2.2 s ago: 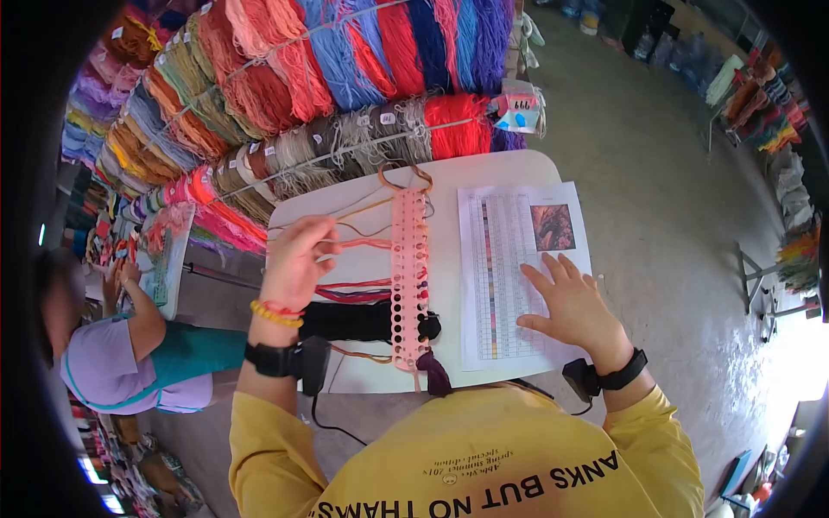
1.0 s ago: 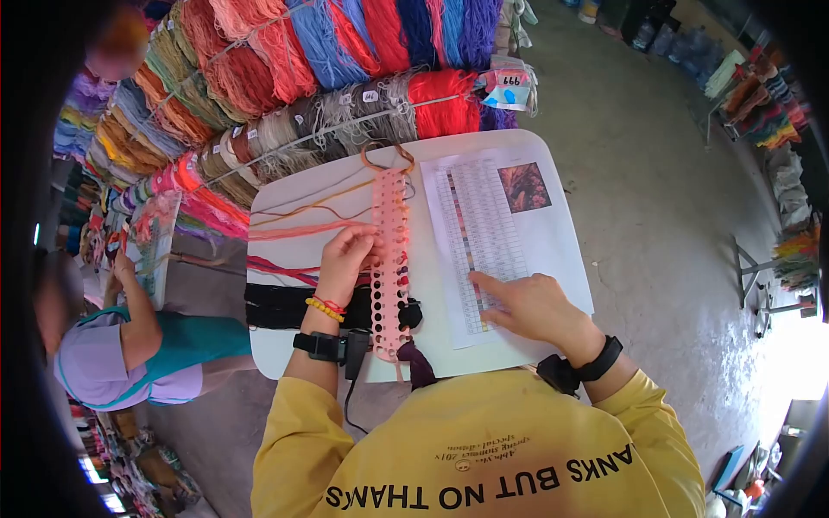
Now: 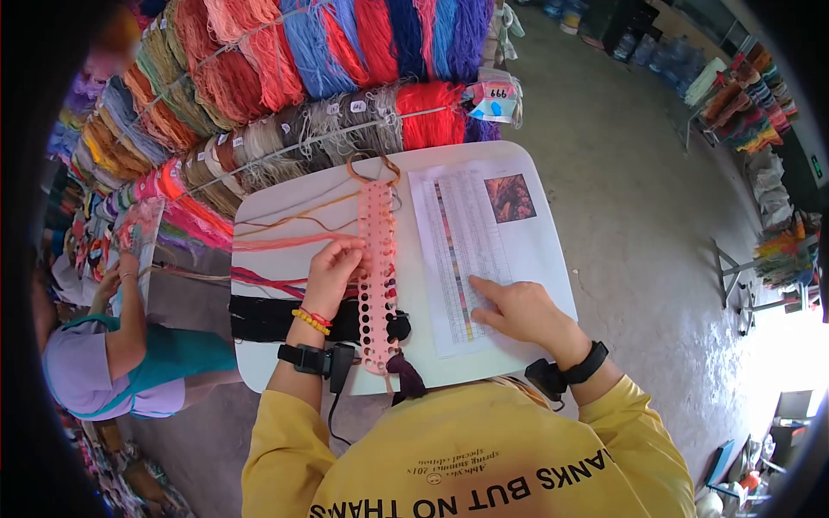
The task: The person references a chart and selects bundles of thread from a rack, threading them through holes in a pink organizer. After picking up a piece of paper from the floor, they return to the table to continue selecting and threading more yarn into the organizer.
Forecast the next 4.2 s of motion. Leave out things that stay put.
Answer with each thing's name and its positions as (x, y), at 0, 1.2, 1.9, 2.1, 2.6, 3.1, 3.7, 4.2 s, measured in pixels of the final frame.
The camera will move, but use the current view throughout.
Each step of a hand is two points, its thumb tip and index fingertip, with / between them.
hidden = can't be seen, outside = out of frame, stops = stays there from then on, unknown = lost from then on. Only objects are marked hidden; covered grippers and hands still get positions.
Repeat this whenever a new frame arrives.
pink thread organizer: (378, 275) (378, 275) (378, 275) (378, 275) (381, 280) (276, 371) outside outside
printed paper color chart: (484, 255) (484, 255) (484, 255) (484, 255) (495, 250) (493, 313) (241, 510) (185, 474)
left hand: (358, 251)/(362, 246) (195, 316)/(198, 311) (195, 331)/(199, 327) (216, 329)/(219, 323) (370, 288)/(347, 266) (280, 401)/(273, 397) outside outside
right hand: (481, 316)/(477, 282) (468, 312)/(471, 292) (470, 313)/(473, 294) (471, 312)/(475, 294) (542, 284)/(570, 275) (535, 370)/(546, 355) outside (165, 474)/(161, 470)

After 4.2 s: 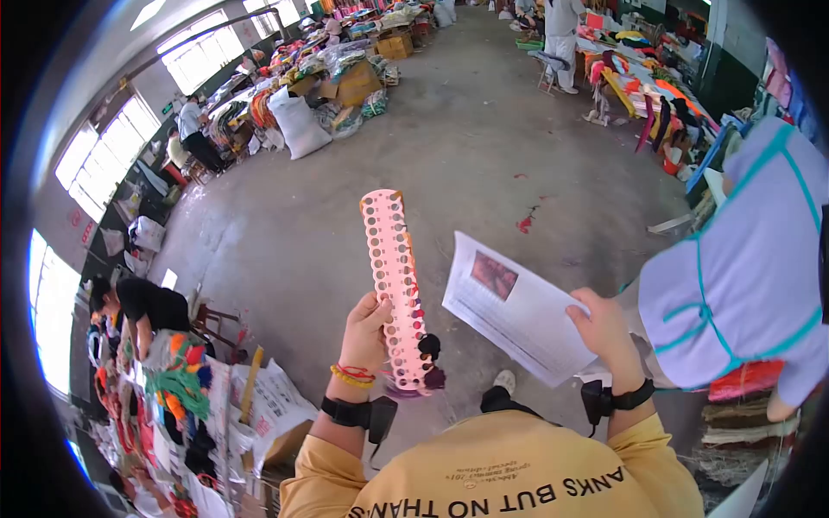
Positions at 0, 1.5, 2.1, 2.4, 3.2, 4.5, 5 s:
pink thread organizer: (396, 289) (555, 68) (654, 60) (673, 68) (702, 92) (704, 111) (741, 108)
printed paper color chart: (518, 308) (620, 97) (694, 105) (706, 116) (719, 139) (694, 191) (718, 222)
left hand: (387, 300)/(397, 295) (548, 66)/(556, 69) (649, 57)/(654, 60) (667, 64)/(672, 68) (698, 88)/(701, 91) (697, 104)/(704, 112) (736, 96)/(747, 109)
right hand: (571, 309)/(575, 297) (625, 103)/(627, 106) (689, 102)/(690, 105) (704, 112)/(704, 114) (713, 136)/(714, 139) (674, 182)/(674, 190) (686, 176)/(687, 184)

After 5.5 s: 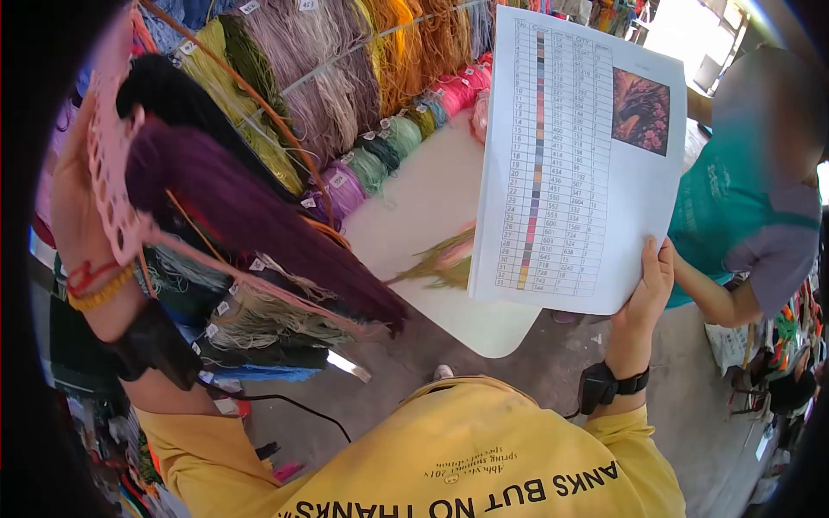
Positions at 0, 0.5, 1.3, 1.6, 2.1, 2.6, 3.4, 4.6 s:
pink thread organizer: (114, 136) (406, 182) (436, 227) (434, 230) (430, 224) stops
printed paper color chart: (576, 166) (574, 179) (517, 227) (513, 231) (508, 226) stops
left hand: (82, 129)/(113, 78) (400, 170)/(410, 166) (430, 219)/(427, 226) (426, 224)/(418, 219) (462, 275)/(456, 240) (465, 274)/(455, 243) stops
right hand: (654, 238)/(647, 225) (627, 232)/(620, 227) (578, 226)/(587, 210) (576, 242)/(581, 224) (523, 227)/(519, 201) (522, 240)/(515, 217) (523, 249)/(515, 232) (528, 251)/(521, 239)

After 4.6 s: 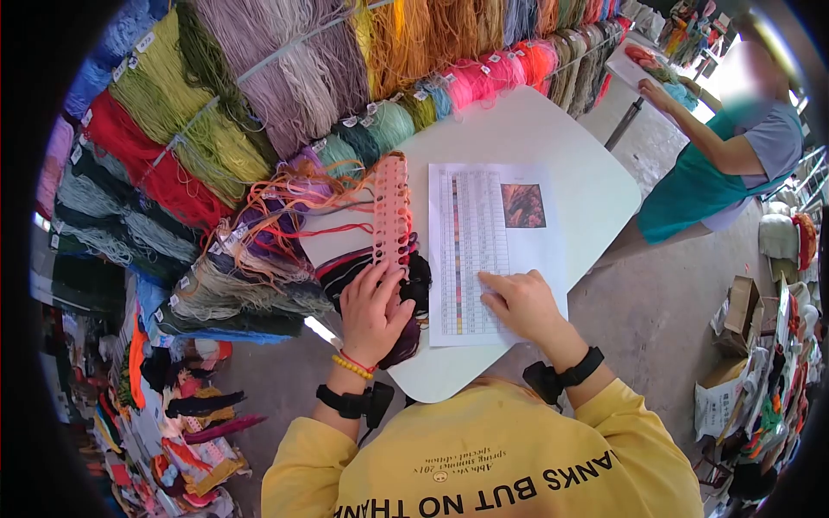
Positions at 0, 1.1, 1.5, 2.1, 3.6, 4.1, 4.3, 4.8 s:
gray-brown thread strands: hidden hidden hidden outside hidden (531, 205) (539, 299) hidden
left hand: (409, 305)/(400, 274) (406, 308)/(392, 278) (406, 309)/(391, 277) (405, 308)/(390, 277) (489, 346)/(501, 327) (495, 347)/(517, 316) (492, 348)/(520, 317) (488, 334)/(515, 312)
right hand: (488, 297)/(485, 279) outside outside outside (516, 187)/(508, 194) (583, 246)/(577, 253) (611, 380)/(605, 386) outside

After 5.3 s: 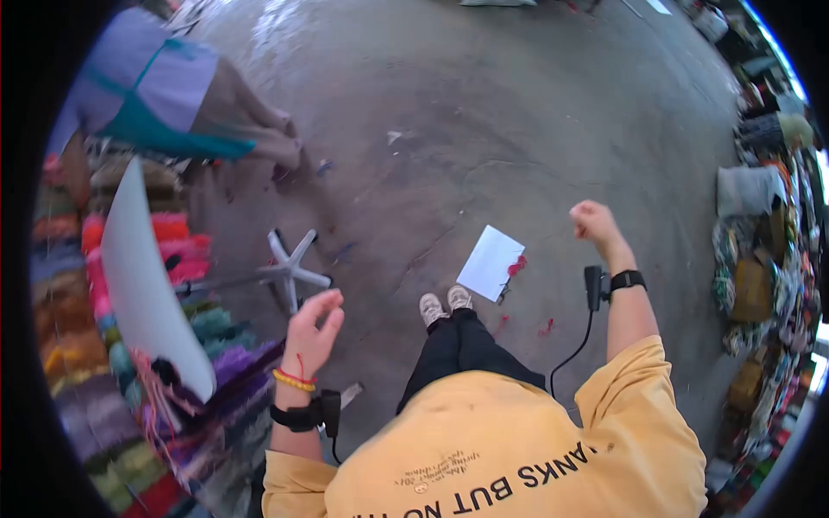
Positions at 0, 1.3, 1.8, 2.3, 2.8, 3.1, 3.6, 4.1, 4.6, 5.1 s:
pink thread organizer: (155, 388) (155, 388) (155, 388) (155, 388) (155, 388) (155, 388) (151, 373) (159, 374) (167, 359) (175, 360)
printed paper color chart: (491, 263) (486, 265) (456, 248) (327, 268) (160, 329) (124, 308) (137, 285) (135, 296) stops
gray-brown thread strands: hidden (539, 250) (472, 219) (405, 145) hidden hidden hidden hidden hidden (162, 415)
left hand: (338, 314)/(335, 294) (487, 281)/(486, 282) (476, 263)/(464, 255) (292, 318)/(292, 300) (131, 380)/(116, 360) (98, 351)/(93, 338) (162, 395)/(164, 401) (161, 393)/(169, 401) (141, 368)/(149, 371) (146, 365)/(149, 364)
right hand: (572, 215)/(572, 223) (514, 252)/(519, 250) (465, 252)/(467, 252) (358, 182)/(355, 177) (126, 265)/(140, 273) (107, 269)/(116, 271) (118, 258)/(124, 248) (105, 233)/(112, 223) (132, 354)/(136, 356) (140, 358)/(140, 353)

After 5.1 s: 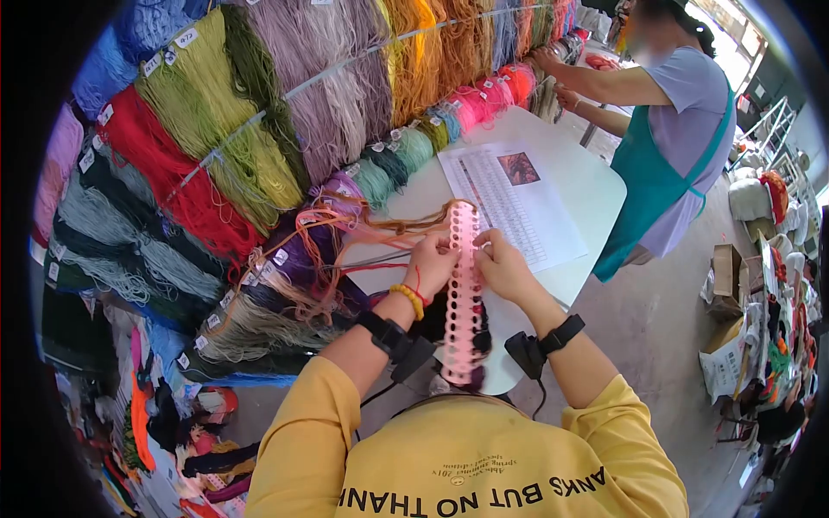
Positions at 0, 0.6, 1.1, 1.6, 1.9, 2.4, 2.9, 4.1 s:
pink thread organizer: (464, 291) (482, 313) (485, 312) (488, 314) (485, 316) stops
gray-brown thread strands: (382, 264) (377, 265) (376, 267) (379, 267) (378, 267) (373, 272) (377, 271) (438, 233)
left hand: (460, 250)/(455, 249) (449, 245)/(452, 237) (448, 244)/(451, 238) (453, 241)/(457, 236) (447, 242)/(448, 243) (444, 243)/(442, 234) (446, 242)/(446, 242) (439, 242)/(445, 244)
right hand: (478, 251)/(478, 246) (465, 241)/(465, 235) (464, 233)/(464, 231) (462, 238)/(467, 234) (463, 245)/(468, 236) (464, 241)/(464, 238) (460, 241)/(462, 238) (465, 243)/(469, 240)

